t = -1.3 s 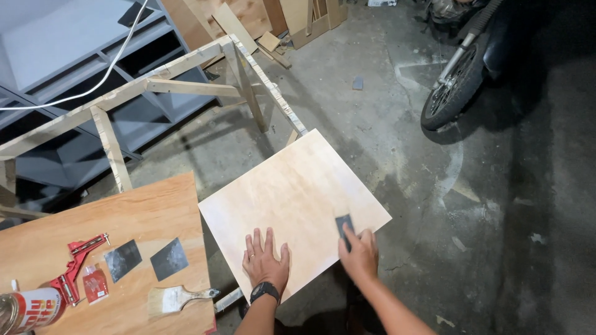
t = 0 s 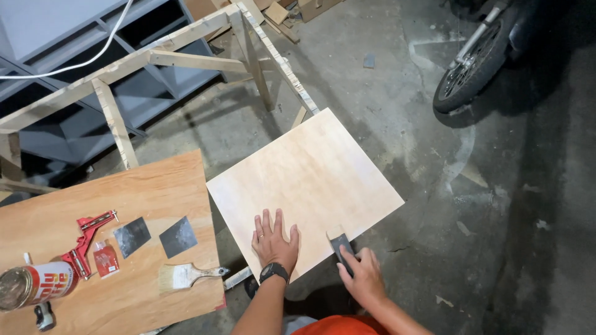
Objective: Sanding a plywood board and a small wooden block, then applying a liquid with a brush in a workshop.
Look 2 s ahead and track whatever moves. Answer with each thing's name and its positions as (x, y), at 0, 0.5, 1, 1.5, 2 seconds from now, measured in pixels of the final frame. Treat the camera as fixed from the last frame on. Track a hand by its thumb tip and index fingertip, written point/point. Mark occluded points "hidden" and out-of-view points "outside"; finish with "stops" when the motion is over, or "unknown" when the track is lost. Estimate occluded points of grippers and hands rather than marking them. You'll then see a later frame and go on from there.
wooden sanding block wrapped in dark sandpaper: (342, 248) (347, 235) (371, 213) (388, 190) (398, 188)
right hand: (341, 264)/(341, 248) (345, 252)/(345, 235) (366, 226)/(369, 211) (380, 205)/(386, 193) (390, 202)/(397, 189)

